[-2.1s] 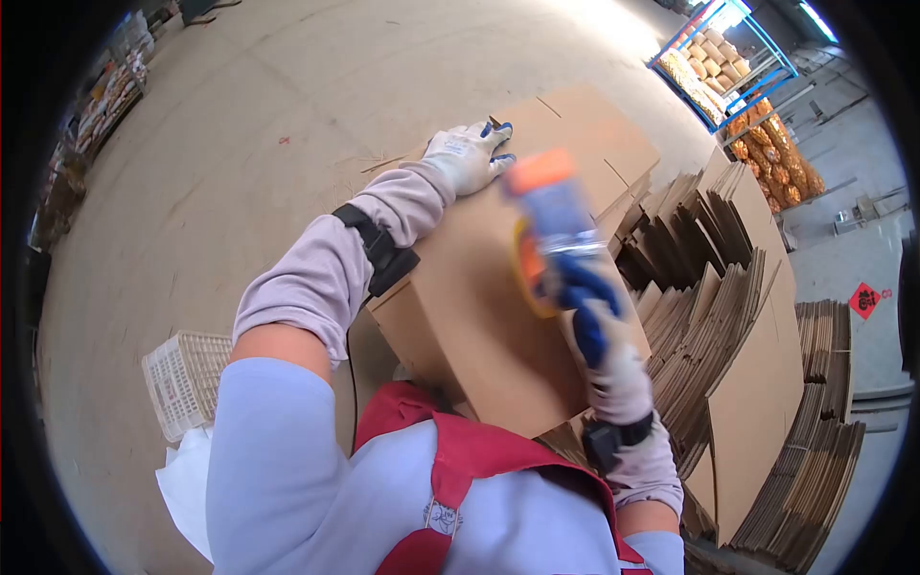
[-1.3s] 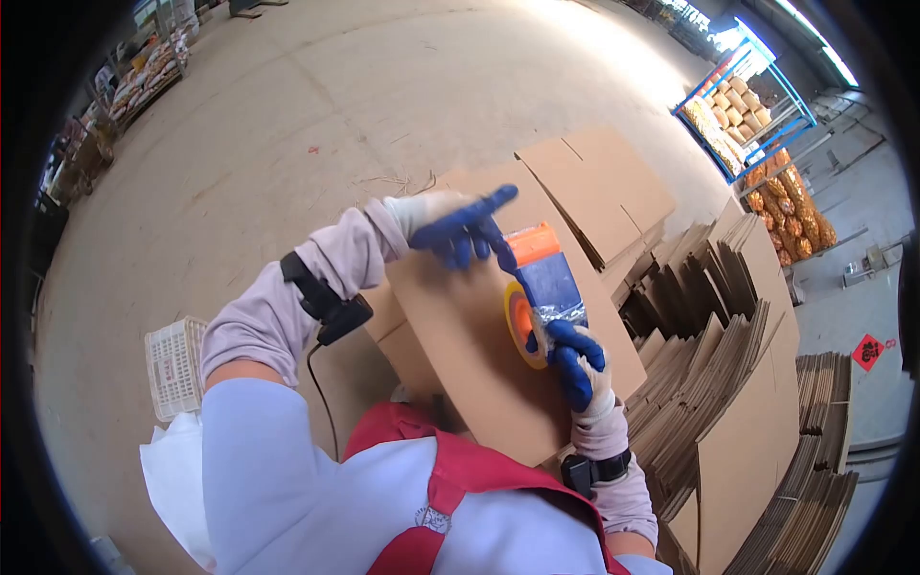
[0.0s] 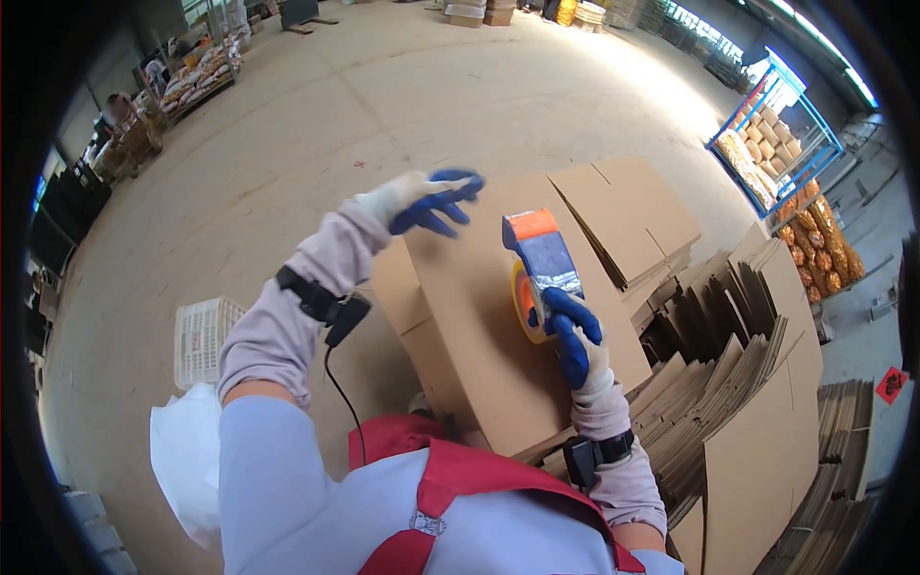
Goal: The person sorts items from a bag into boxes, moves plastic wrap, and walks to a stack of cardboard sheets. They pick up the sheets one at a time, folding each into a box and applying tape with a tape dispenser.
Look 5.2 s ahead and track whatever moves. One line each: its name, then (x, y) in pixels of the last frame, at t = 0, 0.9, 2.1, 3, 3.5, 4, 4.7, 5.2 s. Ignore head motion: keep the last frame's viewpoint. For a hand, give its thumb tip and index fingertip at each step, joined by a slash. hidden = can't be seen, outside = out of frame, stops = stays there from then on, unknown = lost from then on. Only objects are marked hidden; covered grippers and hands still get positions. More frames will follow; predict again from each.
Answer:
blue and orange tape dispenser: (542, 270) (528, 242) (616, 457) (573, 430) (353, 436) (489, 390) (559, 424) (553, 353)
brown cardboard box: (496, 316) (498, 303) (510, 333) (511, 319) (238, 463) hidden hidden hidden
brown cardboard box: (414, 333) (414, 333) (414, 333) (414, 333) (414, 333) (414, 333) (481, 335) (519, 377)
left hand: (468, 180)/(478, 179) (481, 160)/(471, 160) (509, 187)/(489, 162) (453, 192)/(423, 177) (127, 513)/(118, 512) (383, 344)/(351, 314) (389, 353)/(391, 356) (462, 165)/(445, 160)
right hand: (558, 321)/(549, 298) (551, 288)/(542, 268) (649, 506)/(625, 493) (579, 428)/(575, 428) (364, 457)/(358, 449) (497, 398)/(487, 388) (568, 445)/(563, 430) (561, 381)/(554, 365)

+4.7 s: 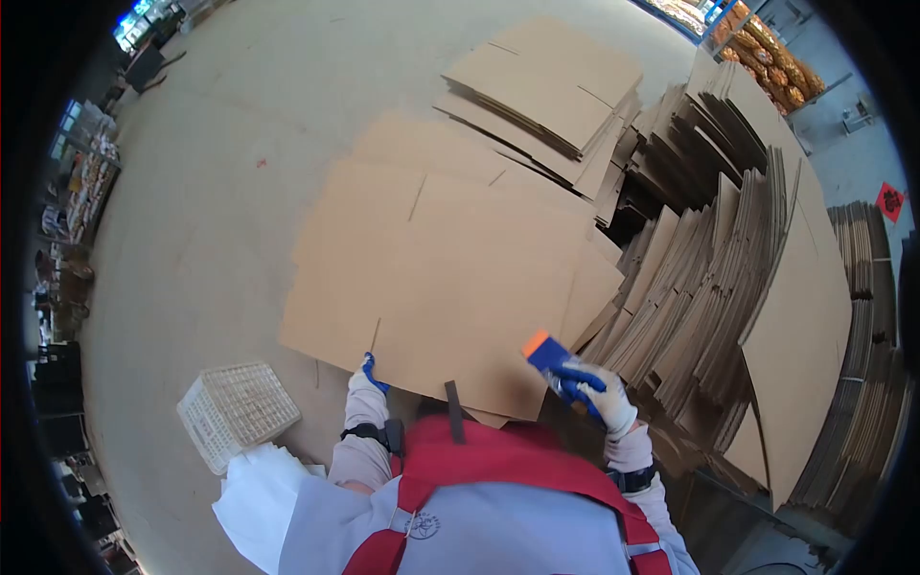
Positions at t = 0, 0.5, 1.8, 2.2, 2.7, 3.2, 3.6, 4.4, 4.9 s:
blue and orange tape dispenser: (558, 368) (492, 356) (573, 144) (542, 143) (535, 119) (490, 150) (371, 127) (364, 199) (340, 188)
brown cardboard box: (438, 287) (440, 401) (482, 379) (439, 315) (427, 304) (415, 277) (418, 273) (358, 279) (424, 254)
left hand: (363, 350)/(367, 349) (249, 176)/(243, 174) (567, 547)/(526, 506) (455, 373)/(406, 347) (338, 223)/(328, 201) (280, 110)/(298, 78) (350, 126)/(323, 108) (312, 170)/(333, 187) (322, 167)/(314, 166)
right hand: (576, 389)/(564, 372) (520, 387)/(503, 362) (566, 160)/(578, 156) (529, 155)/(540, 145) (511, 134)/(531, 136) (472, 218)/(460, 199) (469, 219)/(427, 182) (418, 266)/(401, 252) (370, 217)/(358, 203)

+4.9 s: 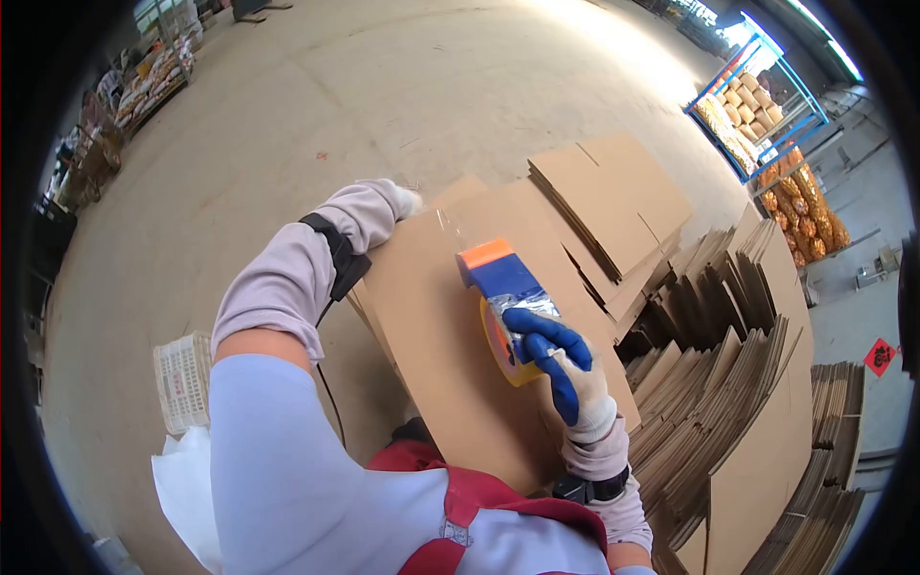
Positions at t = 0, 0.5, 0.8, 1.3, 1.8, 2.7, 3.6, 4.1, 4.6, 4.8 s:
blue and orange tape dispenser: (509, 302) (562, 430) (587, 533) (590, 505) (551, 480) (490, 435) (653, 400) (679, 391) (698, 340) (692, 340)
brown cardboard box: (486, 338) (502, 365) (505, 373) (557, 410) (477, 353) outside hidden hidden hidden hidden
brown cardboard box: (411, 376) (411, 376) (411, 376) (411, 376) (411, 376) (411, 376) (608, 418) (631, 381) (623, 430) (613, 417)
left hand: (423, 221)/(412, 213) (486, 210)/(458, 191) (494, 205)/(472, 178) (588, 472)/(634, 436) (347, 287)/(311, 265) (410, 403)/(398, 410) (635, 373)/(650, 320) (613, 349)/(647, 323) outside/(570, 550) (593, 535)/(571, 518)
right hand: (533, 341)/(516, 319) (594, 489)/(577, 469) (605, 569)/(592, 555) (611, 508)/(599, 505) (559, 410)/(560, 397) (503, 440)/(488, 435) (629, 434)/(632, 408) (670, 403)/(671, 387) (692, 352)/(692, 339) (687, 352)/(684, 338)

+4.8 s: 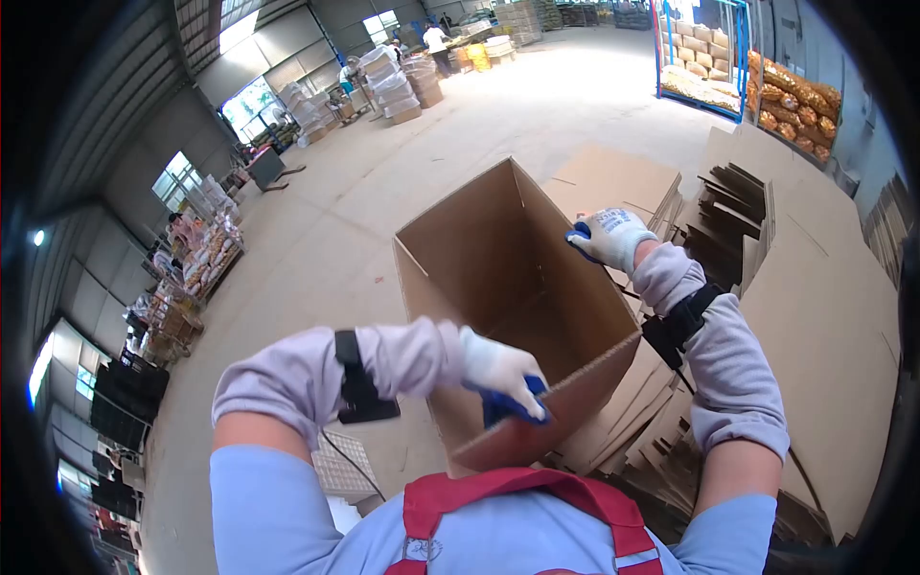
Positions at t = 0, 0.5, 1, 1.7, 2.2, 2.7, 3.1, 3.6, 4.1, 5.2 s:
blue and orange tape dispenser: (579, 230) (571, 226) (533, 274) (469, 282) (480, 278) (469, 272) (470, 276) (601, 476) (580, 459) (412, 466)
brown cardboard box: (510, 302) (502, 303) (480, 321) (509, 345) (468, 315) (517, 334) (515, 334) (539, 367) (530, 345) outside
left hand: (542, 416)/(529, 412) (493, 265)/(491, 246) (405, 244)/(398, 230) (478, 238)/(473, 231) (454, 240)/(465, 268) (468, 248)/(463, 250) (481, 235)/(473, 239) (508, 246)/(496, 226) (553, 364)/(574, 325) (292, 519)/(279, 513)
right hand: (569, 238)/(583, 235) (559, 242)/(574, 243) (522, 318)/(526, 299) (487, 300)/(481, 292) (497, 313)/(495, 308) (483, 286)/(480, 282) (483, 289)/(477, 280) (614, 519)/(606, 503) (593, 471)/(582, 465) (421, 470)/(417, 473)

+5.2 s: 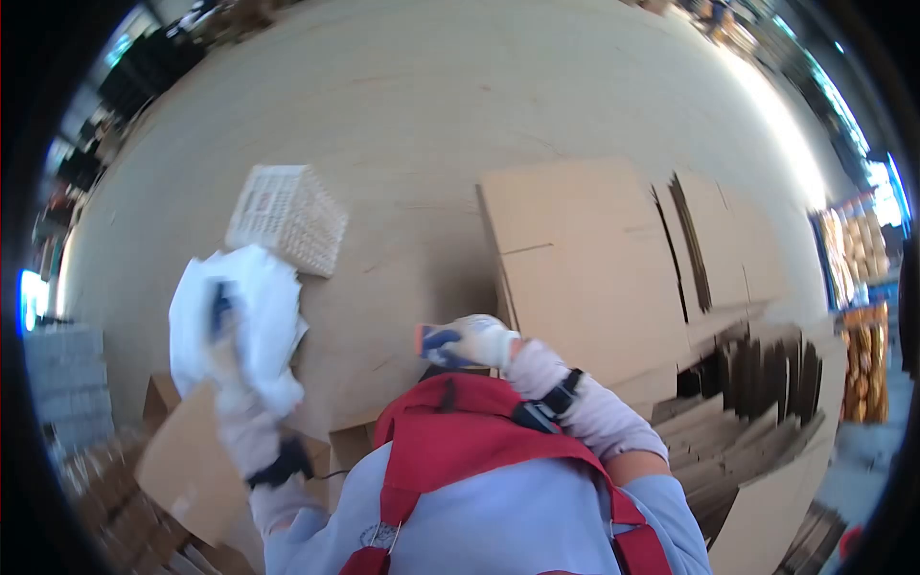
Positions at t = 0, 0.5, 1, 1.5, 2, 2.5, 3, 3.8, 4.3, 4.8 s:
blue and orange tape dispenser: (436, 344) (580, 434) (620, 494) (580, 478) (698, 370) (754, 363) (750, 419) (796, 362) (790, 357) (796, 353)
brown cardboard box: (769, 510) (769, 510) (742, 517) (707, 340) (676, 301) (730, 297) (742, 359) (734, 365) (710, 333) (689, 330)
left hand: (243, 324)/(229, 305) (701, 371)/(699, 367) (710, 415)/(733, 416) (555, 332)/(554, 313) (630, 431)/(647, 399) (681, 383)/(716, 373) (751, 289)/(794, 309) (639, 504)/(651, 461) (627, 380)/(634, 338) (651, 266)/(660, 241)
right hand: (444, 358)/(434, 353) (579, 446)/(579, 429) (616, 512)/(618, 499) (593, 486)/(590, 473) (691, 385)/(697, 370) (698, 409)/(740, 372) (735, 427)/(739, 410) (783, 372)/(780, 364) (775, 367)/(772, 359) (769, 354)/(772, 355)

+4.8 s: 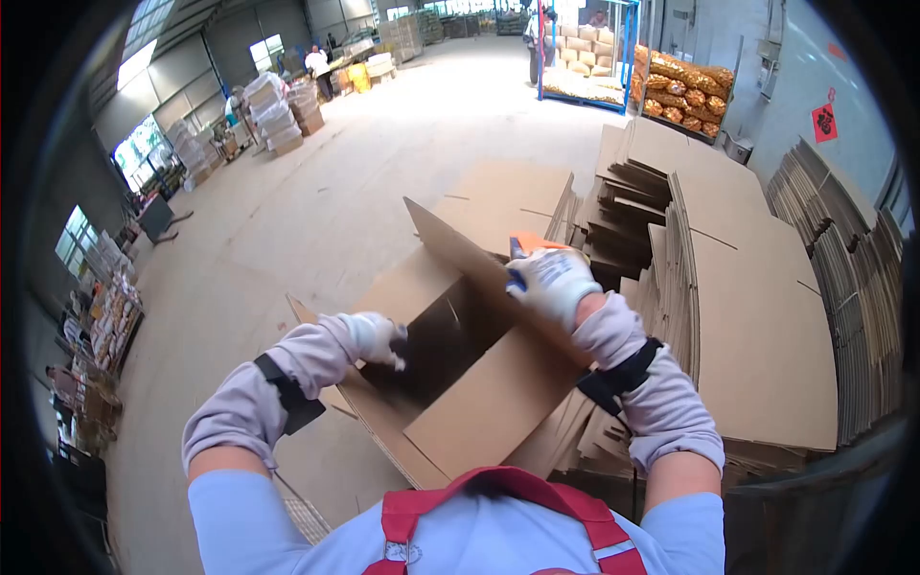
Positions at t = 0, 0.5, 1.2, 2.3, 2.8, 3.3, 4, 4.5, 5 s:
blue and orange tape dispenser: (529, 253) (499, 307) (425, 324) (408, 320) (607, 478) (578, 459) (529, 410) (396, 555) (512, 429)
brown cardboard box: (453, 359) (444, 355) (411, 369) (445, 362) (475, 381) (466, 364) (393, 414) outside hidden
left hand: (399, 361)/(397, 335) (394, 260)/(370, 237) (377, 267)/(388, 288) (365, 299)/(356, 297) (400, 267)/(387, 267) (548, 427)/(576, 391) (289, 391)/(276, 399) unknown
right hand: (508, 291)/(520, 281) (492, 352)/(484, 343) (452, 356)/(446, 346) (427, 331)/(417, 327) (635, 504)/(620, 499) (599, 452)/(588, 443) (481, 421)/(484, 416) (405, 555)/(399, 559) (523, 427)/(516, 428)

